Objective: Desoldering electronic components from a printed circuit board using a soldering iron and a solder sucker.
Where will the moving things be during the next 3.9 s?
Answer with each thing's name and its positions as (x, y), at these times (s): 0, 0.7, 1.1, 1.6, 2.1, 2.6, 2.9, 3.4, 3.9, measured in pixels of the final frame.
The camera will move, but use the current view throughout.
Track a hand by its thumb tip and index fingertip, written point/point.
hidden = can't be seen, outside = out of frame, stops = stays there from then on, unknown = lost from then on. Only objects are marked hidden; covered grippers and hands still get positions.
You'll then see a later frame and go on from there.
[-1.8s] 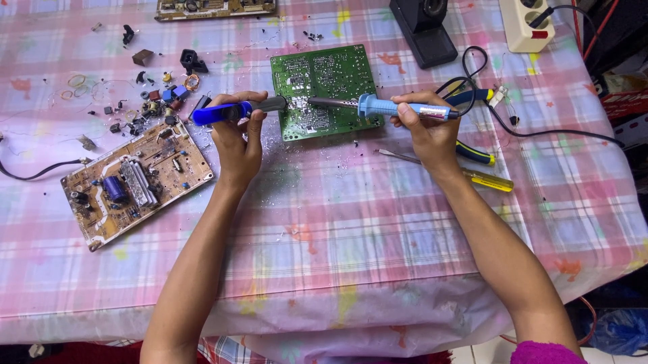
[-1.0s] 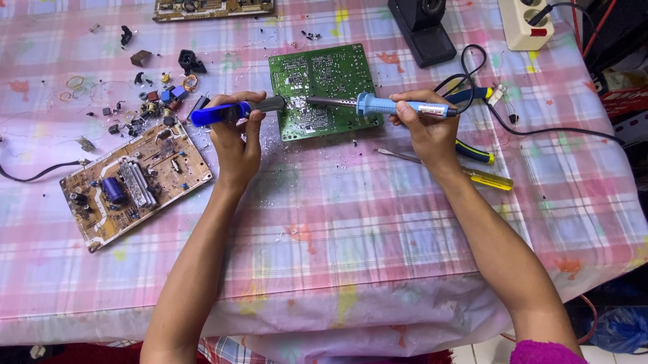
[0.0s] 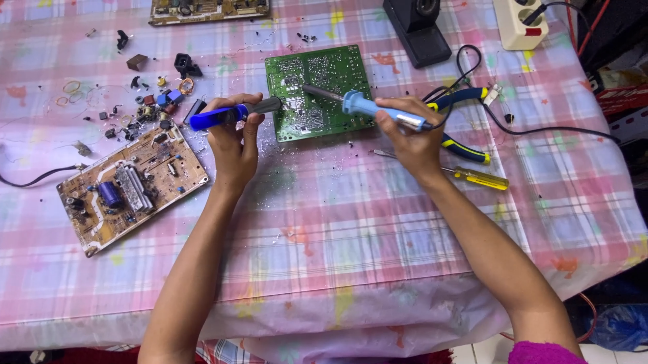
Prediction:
light blue soldering iron: (367, 106) (367, 114) (373, 111) (366, 116) (373, 117) (377, 117) (383, 117) (391, 109) (384, 104)
blue and silver solder sucker: (238, 112) (285, 121) (282, 125) (288, 129) (280, 127) (275, 123) stops
left hand: (255, 114)/(236, 102) (294, 128)/(291, 119) (293, 129)/(284, 123) (298, 133)/(289, 125) (294, 130)/(282, 122) (288, 128)/(275, 120) stops
right hand: (374, 112)/(374, 107) (367, 126)/(368, 119) (370, 124)/(371, 116) (367, 131)/(367, 121) (378, 122)/(379, 118) (387, 118)/(386, 117) (396, 113)/(393, 113) (397, 108)/(397, 108) (389, 110)/(390, 105)

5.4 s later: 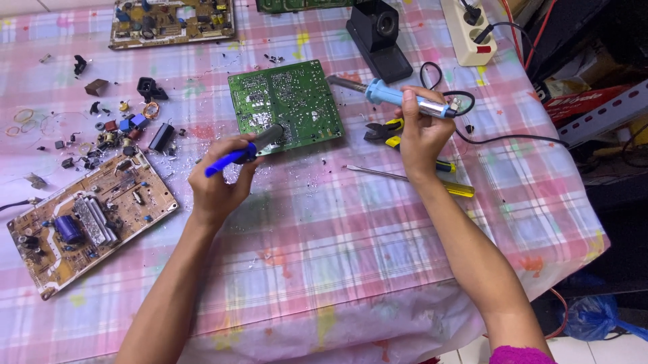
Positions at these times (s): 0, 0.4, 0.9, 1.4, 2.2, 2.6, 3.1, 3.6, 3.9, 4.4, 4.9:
light blue soldering iron: (389, 95) (385, 107) (385, 97) (369, 111) (372, 108) (374, 107) (374, 106) (374, 107) (373, 109) (369, 107) (367, 109)
blue and silver solder sucker: (248, 151) (245, 148) (245, 150) (270, 162) (255, 156) (255, 155) (256, 155) (257, 156) (257, 157) (259, 159) (247, 150)
left hand: (264, 153)/(248, 144) (260, 151)/(245, 143) (261, 153)/(246, 144) (283, 168)/(272, 158) (269, 160)/(255, 151) (270, 159)/(256, 150) (271, 160)/(256, 151) (271, 161)/(257, 150) (272, 162)/(258, 151) (273, 164)/(262, 152) (260, 156)/(248, 144)
right hand: (408, 91)/(404, 89) (402, 96)/(397, 101) (400, 98)/(398, 94) (381, 104)/(385, 102) (387, 98)/(388, 98) (390, 95)/(391, 97) (391, 96)/(390, 96) (392, 97)/(391, 97) (391, 98)/(389, 99) (385, 96)/(386, 97) (381, 102)/(383, 102)

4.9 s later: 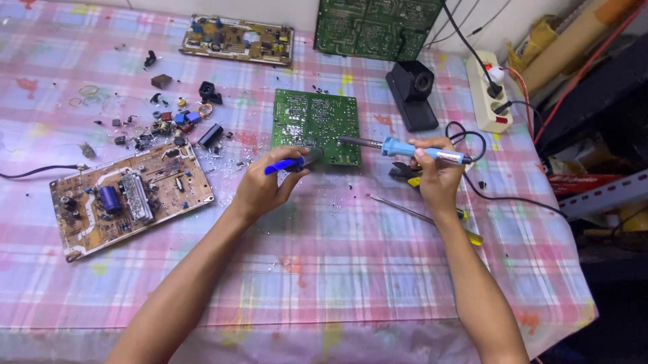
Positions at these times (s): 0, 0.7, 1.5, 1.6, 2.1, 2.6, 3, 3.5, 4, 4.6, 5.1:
light blue soldering iron: (403, 149) (401, 152) (390, 162) (389, 161) (392, 158) (387, 160) (398, 153) (405, 152) (416, 148) (428, 152) (436, 151)
blue and silver solder sucker: (299, 162) (302, 168) (309, 174) (312, 177) (312, 177) (314, 174) (314, 178) (317, 175) (273, 145) (252, 138) (257, 140)
small green circuit board: (316, 128) (316, 128) (316, 128) (316, 128) (316, 128) (316, 128) (316, 128) (316, 128) (316, 128) (326, 131) (337, 138)
left hand: (308, 169)/(300, 157) (314, 175)/(307, 163) (320, 181)/(316, 169) (322, 184)/(318, 173) (324, 187)/(321, 175) (324, 186)/(319, 173) (325, 188)/(320, 175) (327, 186)/(321, 174) (286, 150)/(279, 140) (266, 140)/(255, 128) (273, 140)/(259, 130)
right hand: (417, 146)/(417, 146) (413, 150)/(413, 153) (394, 164)/(394, 166) (393, 162)/(392, 164) (404, 158)/(402, 156) (392, 163)/(391, 162) (411, 153)/(411, 155) (416, 148)/(418, 149) (431, 145)/(430, 146) (450, 143)/(444, 148) (458, 145)/(451, 149)

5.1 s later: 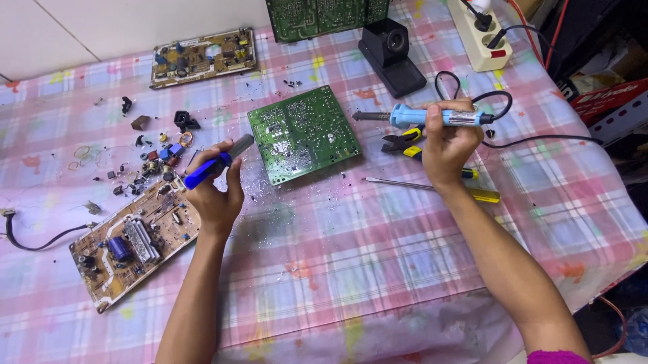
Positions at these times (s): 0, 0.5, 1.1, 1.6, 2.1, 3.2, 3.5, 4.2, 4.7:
light blue soldering iron: (415, 116) (396, 126) (393, 125) (395, 123) stops
blue and silver solder sucker: (222, 161) (267, 178) (250, 190) (256, 176) (268, 171) (248, 161) stops
left hand: (239, 156)/(221, 150) (286, 180)/(269, 169) (275, 187)/(252, 177) (276, 177)/(243, 156) (284, 172)/(258, 162) (261, 163)/(230, 146) stops
right hand: (436, 103)/(432, 108) (418, 110)/(413, 116) (414, 110)/(411, 116) (416, 107)/(412, 115) (407, 105)/(409, 110) (414, 104)/(412, 111) (415, 104)/(412, 112) (412, 104)/(412, 113) (407, 104)/(410, 108)

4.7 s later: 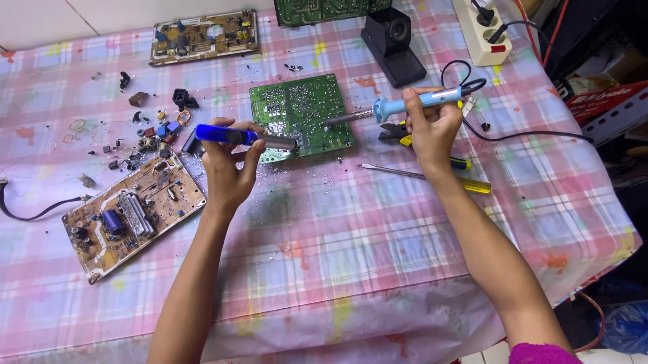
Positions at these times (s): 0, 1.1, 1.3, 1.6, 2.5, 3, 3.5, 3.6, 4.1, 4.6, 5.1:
blue and silver solder sucker: (248, 138) (247, 138) (248, 137) (248, 137) (255, 145) (275, 160) stops
left hand: (260, 139)/(231, 121) (260, 139)/(231, 121) (260, 139)/(231, 122) (260, 140)/(232, 122) (270, 147)/(244, 133) (292, 162)/(268, 153) stops

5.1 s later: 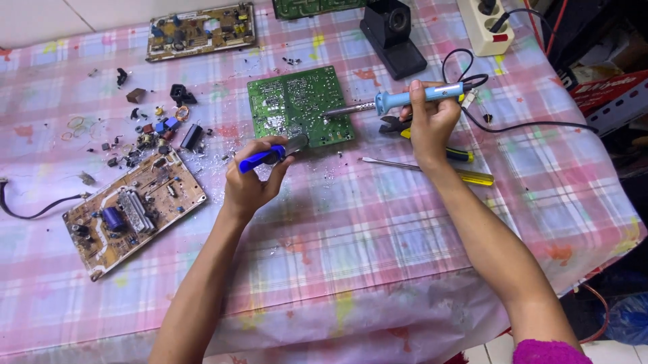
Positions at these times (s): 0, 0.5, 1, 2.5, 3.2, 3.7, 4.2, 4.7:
light blue soldering iron: (399, 99) (406, 96) (413, 95) (427, 89) (406, 98) (403, 97) (398, 98) (397, 98)
blue and silver solder sucker: (276, 153) (278, 153) (280, 153) (245, 156) (230, 133) (226, 121) (244, 128) (246, 130)
left hand: (293, 155)/(270, 147) (295, 155)/(273, 147) (293, 157)/(274, 149) (269, 154)/(267, 152) (249, 130)/(251, 117) (229, 127)/(208, 114) (242, 131)/(223, 117) (247, 133)/(227, 119)
right hand: (416, 79)/(410, 87) (425, 75)/(420, 84) (433, 73)/(425, 84) (453, 69)/(441, 77) (429, 75)/(420, 85) (424, 78)/(416, 84) (418, 81)/(411, 87) (418, 81)/(412, 87)

